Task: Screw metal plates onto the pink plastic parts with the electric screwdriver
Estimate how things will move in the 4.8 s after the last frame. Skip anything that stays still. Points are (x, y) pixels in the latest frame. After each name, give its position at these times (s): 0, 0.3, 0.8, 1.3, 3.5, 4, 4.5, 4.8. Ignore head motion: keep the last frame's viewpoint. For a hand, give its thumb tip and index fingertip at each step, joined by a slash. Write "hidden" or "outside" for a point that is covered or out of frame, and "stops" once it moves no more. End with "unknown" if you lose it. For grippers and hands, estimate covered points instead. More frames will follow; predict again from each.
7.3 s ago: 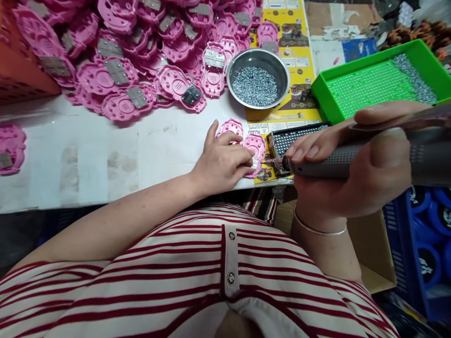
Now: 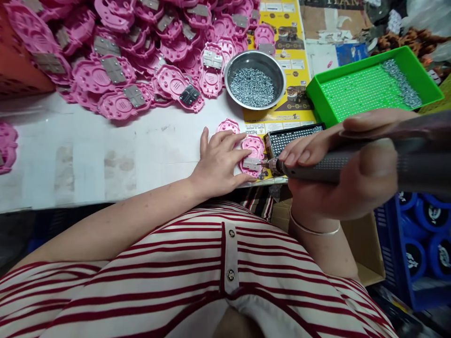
grey electric screwdriver: hidden (348, 160) (347, 165) (348, 160) (346, 168) (349, 165) (352, 162) (388, 154)

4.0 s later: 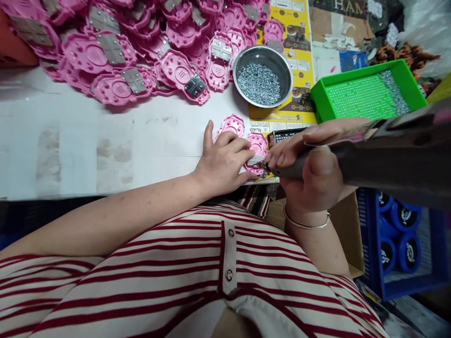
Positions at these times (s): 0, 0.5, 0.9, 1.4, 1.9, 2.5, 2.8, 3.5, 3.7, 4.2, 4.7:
grey electric screwdriver: (367, 170) (374, 167) (398, 161) (393, 156) (365, 166) hidden hidden (383, 181) (382, 185) (368, 188) (360, 183)
left hand: (255, 170)/(253, 159) (257, 172)/(254, 158) (257, 174)/(255, 157) (258, 175)/(255, 157) (258, 172)/(253, 155) (256, 168)/(254, 155) (258, 171)/(254, 154) (256, 159)/(257, 161) (256, 162)/(254, 163) (257, 172)/(245, 168) (257, 173)/(244, 167)

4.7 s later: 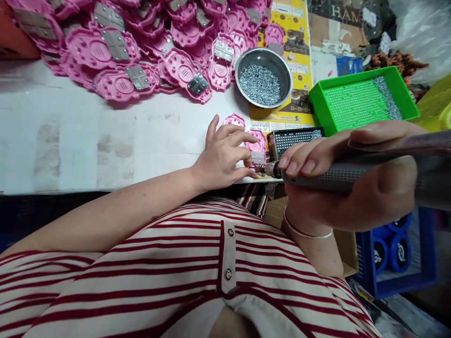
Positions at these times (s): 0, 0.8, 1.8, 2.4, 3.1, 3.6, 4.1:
grey electric screwdriver: (356, 175) (350, 165) (335, 139) (331, 136) (337, 143) (341, 140) (344, 138)
left hand: (256, 171)/(244, 165) (258, 168)/(246, 165) (257, 170)/(254, 153) stops

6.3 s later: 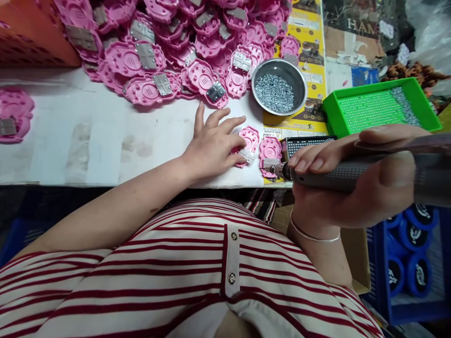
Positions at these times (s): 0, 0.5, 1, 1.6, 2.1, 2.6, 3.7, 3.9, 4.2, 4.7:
grey electric screwdriver: (359, 174) (358, 164) (350, 159) (348, 152) (346, 150) (345, 149) (406, 168) (409, 171) (408, 168) (391, 165)
pink plastic part with metal plate: (246, 146) (248, 146) (247, 147) (249, 152) stops
left hand: (245, 155)/(244, 149) (245, 150)/(246, 146) (242, 151)/(244, 148) (248, 158)/(246, 155) (245, 157)/(250, 152) (245, 157)/(248, 156) (251, 162)/(248, 159) (251, 161)/(248, 158) (251, 162)/(248, 157) (251, 161)/(250, 154)
right hand: (379, 152)/(367, 138) (370, 154)/(367, 134) (354, 136)/(332, 137) (348, 136)/(345, 121) (346, 128)/(334, 123) (343, 127)/(341, 117) (444, 138)/(433, 135) (415, 148)/(412, 138) (398, 148)/(397, 133) unknown

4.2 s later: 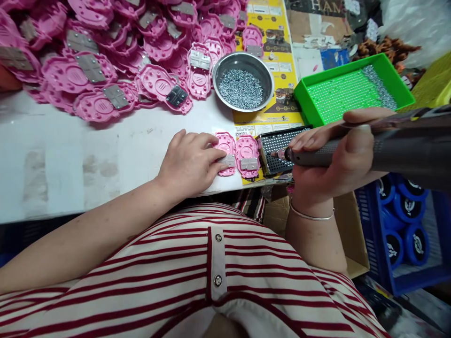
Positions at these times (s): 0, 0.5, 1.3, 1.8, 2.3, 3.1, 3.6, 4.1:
grey electric screwdriver: (363, 152) (342, 153) (300, 153) hidden hidden (364, 145) (341, 161) (306, 184)
left hand: (227, 161)/(224, 156) (227, 160)/(226, 153) (227, 159)/(225, 154) (227, 159)/(226, 155) (228, 159)/(225, 155) (227, 161)/(226, 156) (236, 171)/(239, 151) (234, 177)/(230, 171)

